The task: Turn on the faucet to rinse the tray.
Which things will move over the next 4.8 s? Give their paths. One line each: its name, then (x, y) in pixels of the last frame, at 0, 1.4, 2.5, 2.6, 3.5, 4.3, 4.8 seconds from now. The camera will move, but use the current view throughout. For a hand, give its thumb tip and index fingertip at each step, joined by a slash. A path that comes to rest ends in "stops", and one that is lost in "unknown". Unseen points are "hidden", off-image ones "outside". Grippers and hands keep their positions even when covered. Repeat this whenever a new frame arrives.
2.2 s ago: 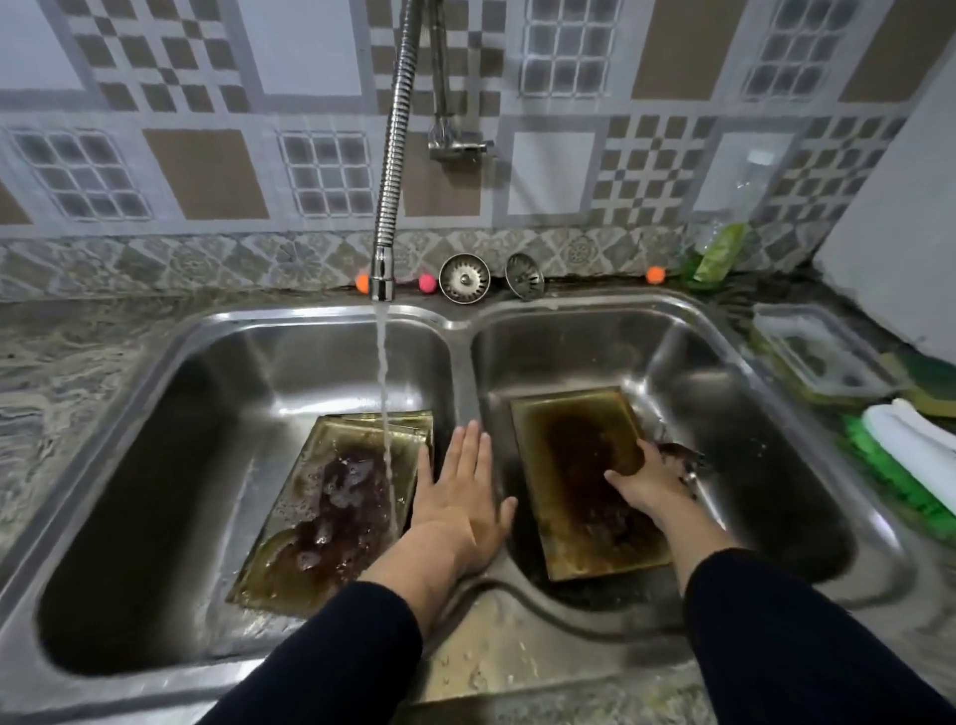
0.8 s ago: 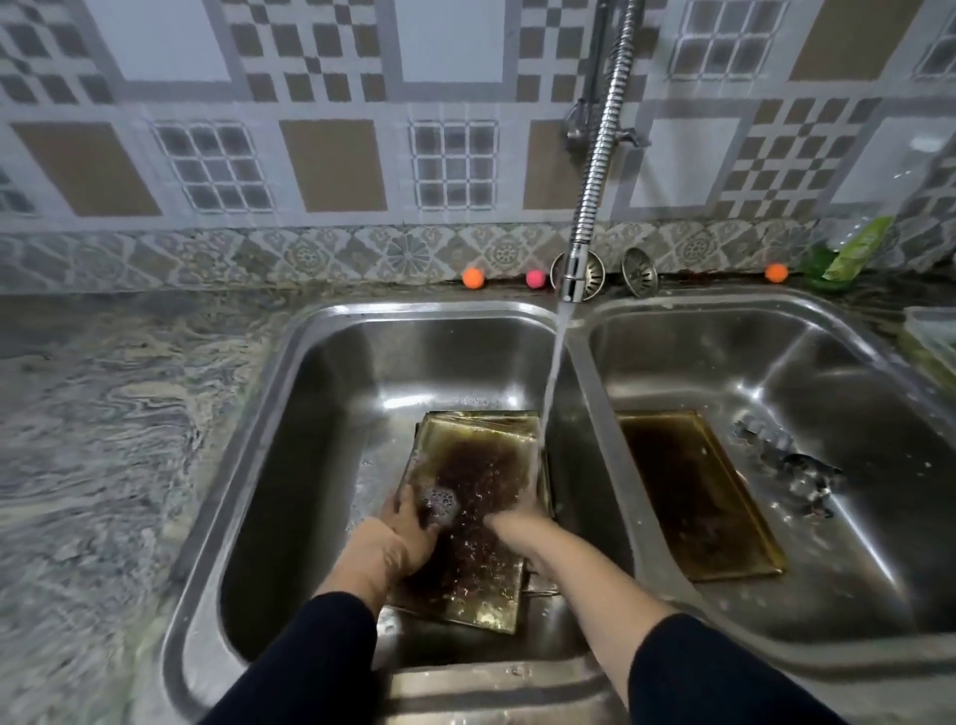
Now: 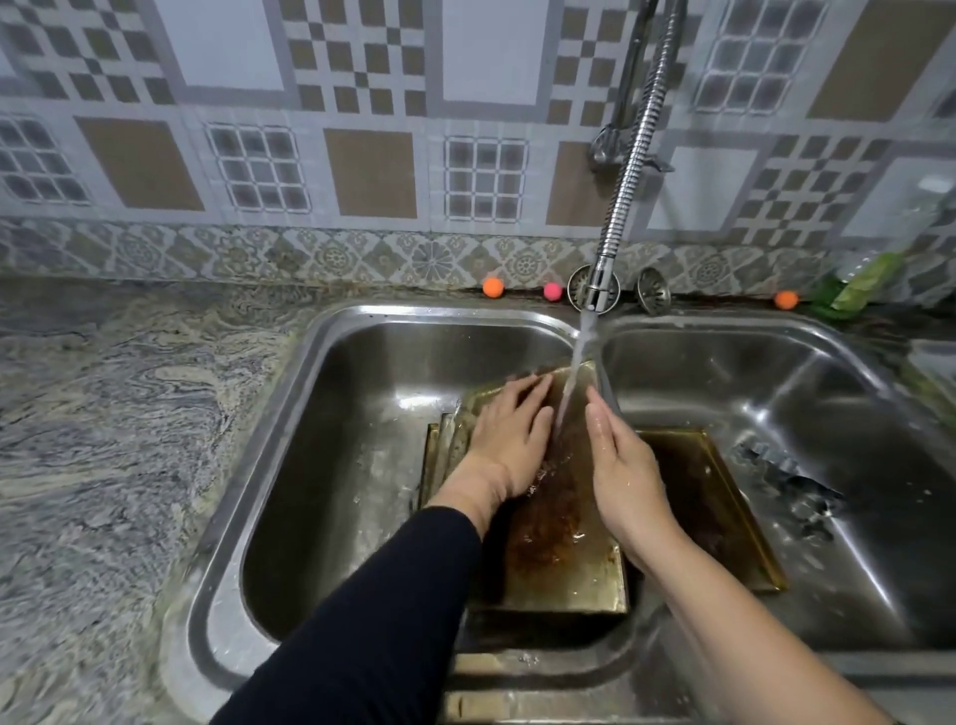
stained metal baking tray: (545, 493) (520, 487) (754, 332) (803, 329) (711, 512) (707, 503) (707, 503)
stained metal baking tray: (445, 456) (445, 456) (445, 456) (445, 456) (445, 456) (445, 456) (493, 498)
left hand: (546, 404)/(546, 373) (596, 369)/(597, 318) (652, 391)/(748, 296) (707, 387)/(788, 295) (672, 505)/(650, 439) (634, 485)/(620, 442) (472, 519)/(453, 483)
right hand: (593, 405)/(589, 379) (623, 330)/(631, 299) (743, 309)/(758, 291) (779, 333)/(808, 319) (725, 497)/(761, 470) (633, 451)/(622, 421) (523, 512)/(539, 488)

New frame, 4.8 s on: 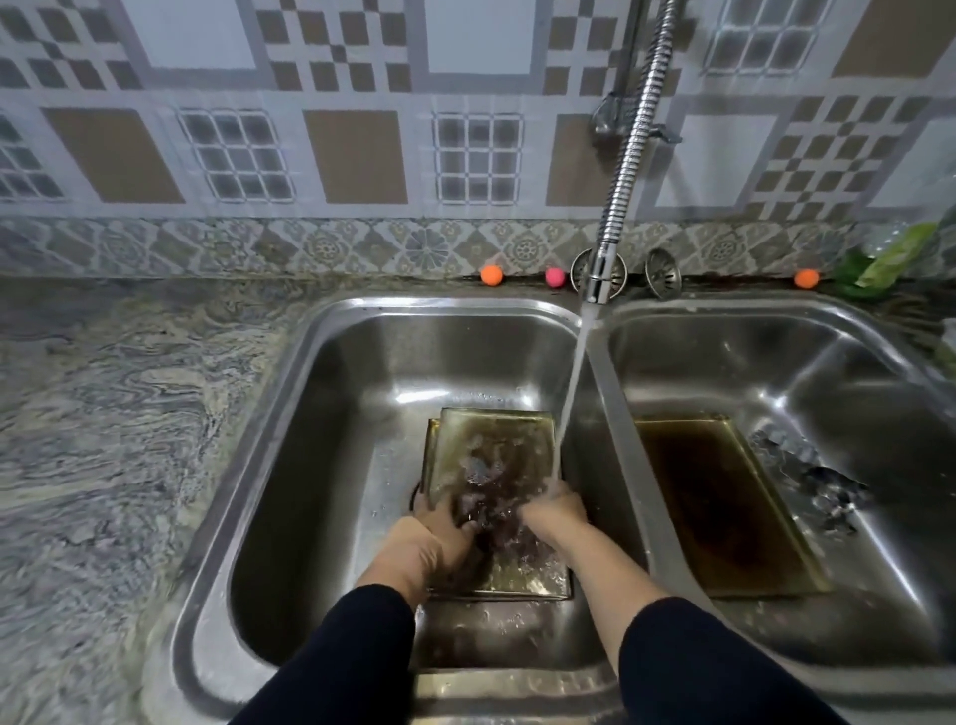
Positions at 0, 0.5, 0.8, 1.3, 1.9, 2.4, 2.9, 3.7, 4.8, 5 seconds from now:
stained metal baking tray: (493, 501) (495, 497) (523, 505) (535, 507) (510, 445) (495, 408) (529, 478) (571, 377) (794, 489) (753, 509)
left hand: (473, 521)/(454, 482) (485, 501)/(460, 478) (571, 457)/(571, 409) (506, 432)/(482, 399) (424, 392)/(408, 358) (483, 395)/(464, 327) (608, 363)/(606, 309) (595, 461)/(550, 373) (690, 506)/(659, 434) (682, 500)/(656, 431)
right hand: (526, 511)/(543, 485) (527, 440)/(537, 419) (576, 409)/(559, 394) (595, 410)/(578, 387) (547, 394)/(559, 343) (499, 325)/(528, 283) (632, 326)/(623, 283) (716, 270)/(712, 230) (808, 478)/(852, 440) (767, 501)/(806, 464)

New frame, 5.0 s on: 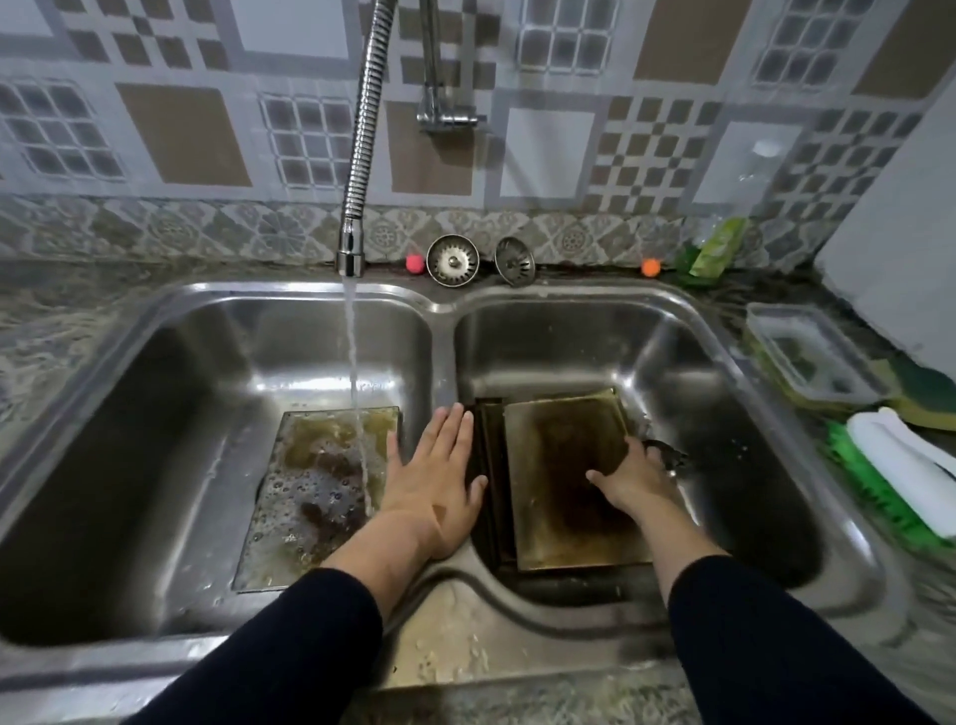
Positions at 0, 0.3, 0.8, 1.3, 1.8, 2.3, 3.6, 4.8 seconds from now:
stained metal baking tray: (575, 478) (551, 476) (530, 472) stops
stained metal baking tray: (318, 496) (318, 496) (318, 496) (321, 495) (304, 489) (313, 491) (252, 432) (345, 293)
left hand: (483, 468)/(468, 406) (478, 460)/(469, 404) (455, 440)/(458, 406) (302, 489)/(297, 478) (313, 494)/(301, 469) (378, 430)/(388, 393) (289, 404)/(283, 343) (368, 375)/(360, 316)
right hand: (590, 470)/(631, 436) (566, 471)/(607, 444) (477, 409)/(483, 374) (372, 511)/(388, 474) (349, 446)/(367, 420) (374, 390)/(379, 390) (265, 312)/(361, 290) (494, 224)/(535, 202)

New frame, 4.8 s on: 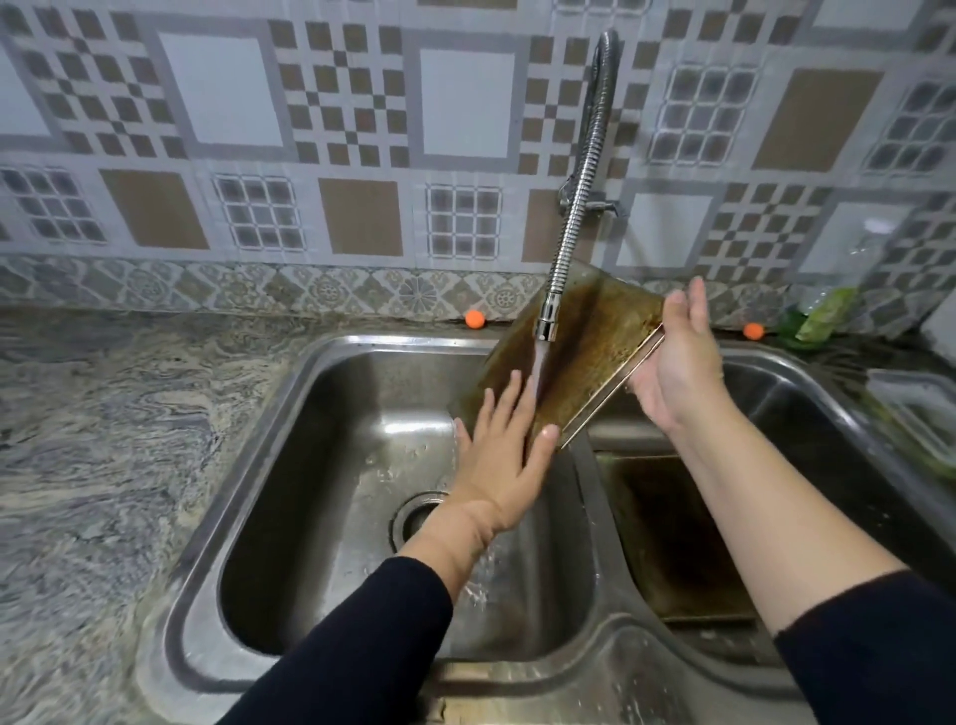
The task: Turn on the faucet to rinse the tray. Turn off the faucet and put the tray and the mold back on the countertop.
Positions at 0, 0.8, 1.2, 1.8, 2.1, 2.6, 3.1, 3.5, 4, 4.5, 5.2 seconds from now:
stained metal baking tray: (568, 356) (753, 421) (694, 531) (682, 534) (685, 526) stops
bunch of metal cookie molds: (769, 513) (769, 513) (769, 513) (769, 513) (769, 513) (769, 513) (769, 513) (769, 513) (769, 513) (761, 510) (722, 516)
left hand: (556, 425)/(533, 372) (718, 443)/(696, 383) (646, 538)/(602, 465) (649, 519)/(619, 463) (669, 254)/(682, 208) (575, 229)/(579, 167) (574, 242)/(577, 180) (593, 249)/(585, 161) (765, 414)/(744, 390) (799, 534)/(785, 515) (745, 512)/(755, 471)
right hand: (668, 298)/(696, 279) (775, 432)/(808, 404) (721, 532)/(753, 489) (699, 501)/(715, 469) (671, 345)/(660, 328) (626, 219)/(620, 211) (644, 173)/(628, 169) (656, 234)/(651, 238) (829, 438)/(823, 423) (840, 558)/(827, 493) (771, 545)/(776, 500)

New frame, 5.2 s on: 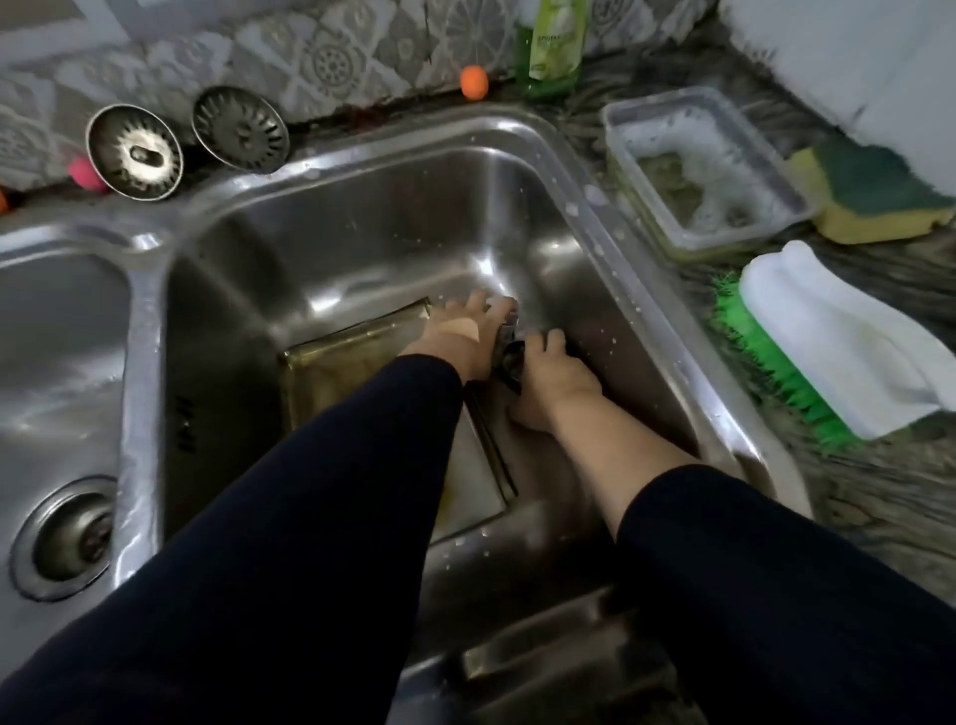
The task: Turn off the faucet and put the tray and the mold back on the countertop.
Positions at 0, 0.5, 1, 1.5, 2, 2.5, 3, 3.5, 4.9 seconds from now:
stained metal baking tray: (381, 411) (381, 411) (381, 411) (381, 411) (381, 411) (383, 416) (189, 112) hidden hidden
bunch of metal cookie molds: (511, 356) (525, 351) (440, 343) (403, 410) (407, 419) (405, 398) (302, 177) outside (114, 148)
left hand: (497, 364)/(512, 303) (517, 362)/(536, 314) (384, 365)/(385, 314) (386, 451)/(306, 358) (350, 410)/(287, 392) (377, 390)/(274, 359) (215, 135)/outside unknown
right hand: (521, 400)/(533, 336) (542, 392)/(543, 330) (450, 404)/(425, 325) (391, 464)/(399, 373) (404, 398)/(444, 351) (391, 385)/(412, 342) (301, 90)/outside unknown

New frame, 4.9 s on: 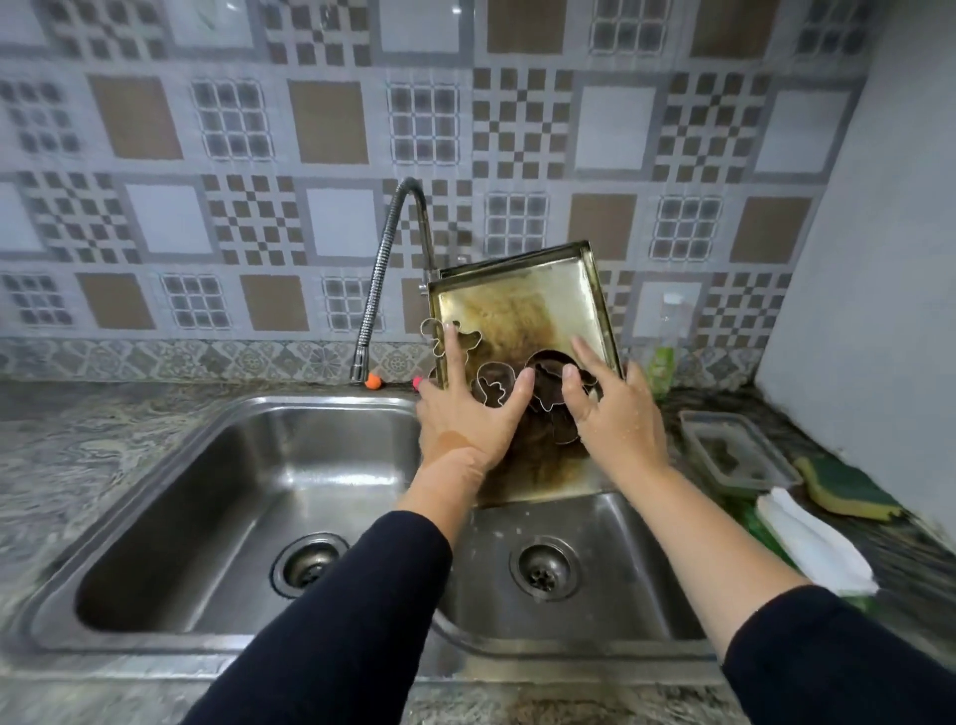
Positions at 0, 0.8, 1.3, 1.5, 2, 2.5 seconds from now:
stained metal baking tray: (526, 374) outside outside outside outside (90, 403)
bunch of metal cookie molds: (523, 383) (119, 698) outside outside outside (131, 402)
left hand: (534, 366)/(450, 315) (111, 672)/outside outside outside outside (108, 378)/(97, 369)
right hand: (565, 365)/(574, 332) (183, 624)/(225, 568) outside outside (11, 428)/(59, 428) (148, 383)/(179, 396)

